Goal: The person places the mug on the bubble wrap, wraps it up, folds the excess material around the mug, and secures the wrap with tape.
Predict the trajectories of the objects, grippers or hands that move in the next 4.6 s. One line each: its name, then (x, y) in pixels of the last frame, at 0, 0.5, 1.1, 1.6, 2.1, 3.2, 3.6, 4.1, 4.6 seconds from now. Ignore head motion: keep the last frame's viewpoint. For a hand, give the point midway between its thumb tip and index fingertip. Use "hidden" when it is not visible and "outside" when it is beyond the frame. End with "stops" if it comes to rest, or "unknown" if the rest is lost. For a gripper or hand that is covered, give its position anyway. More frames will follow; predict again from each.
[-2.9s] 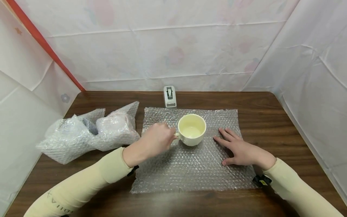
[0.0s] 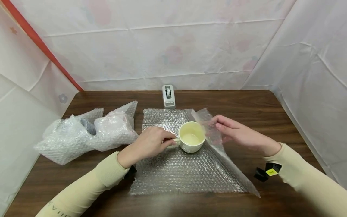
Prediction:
left hand: (172, 143) (171, 143) (174, 144) (175, 140) (157, 117) (171, 125) (178, 133) (180, 133) (174, 139)
right hand: (208, 126) (198, 140) (196, 144) (202, 147) (204, 147) (198, 142) (193, 139) (190, 138) (192, 141)

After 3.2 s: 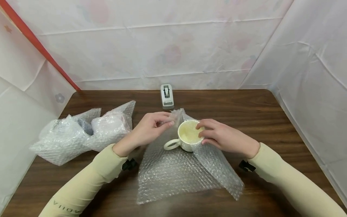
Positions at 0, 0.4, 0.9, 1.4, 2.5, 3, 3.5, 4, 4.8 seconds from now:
bubble wrap sheet: (187, 157) (185, 156) (183, 156) (184, 156) (189, 156) (196, 154) stops
left hand: (169, 125) (176, 133) (178, 133) (172, 139) (151, 157) (163, 143) (168, 130) (172, 133) (179, 139)
right hand: (197, 142) (191, 139) (188, 138) (190, 141) (190, 141) (190, 141) (191, 140) (188, 137) (187, 140)

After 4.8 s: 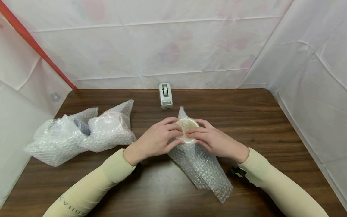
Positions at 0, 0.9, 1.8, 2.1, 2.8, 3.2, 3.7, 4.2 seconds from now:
bubble wrap sheet: (195, 154) (195, 151) (190, 147) (187, 144) (186, 140) stops
right hand: (186, 140) (209, 154) (201, 149) (192, 139) (190, 131) (191, 128) (187, 131) (187, 141)

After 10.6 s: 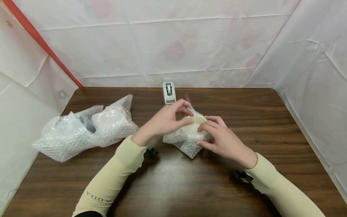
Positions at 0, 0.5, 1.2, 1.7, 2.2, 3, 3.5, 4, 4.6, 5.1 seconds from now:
bubble wrap sheet: (189, 136) (194, 135) (196, 135) stops
piece of clear tape: (188, 99) (200, 116) (198, 115) (205, 111) (198, 117) (196, 123) (196, 120) (194, 117) (197, 117) (197, 117)
left hand: (188, 116) (193, 131) (193, 132) (193, 135) (192, 140) stops
right hand: (194, 139) (194, 138) (195, 118) (205, 109) (196, 114) (193, 120) (194, 118) (190, 115) (195, 111) (193, 109)

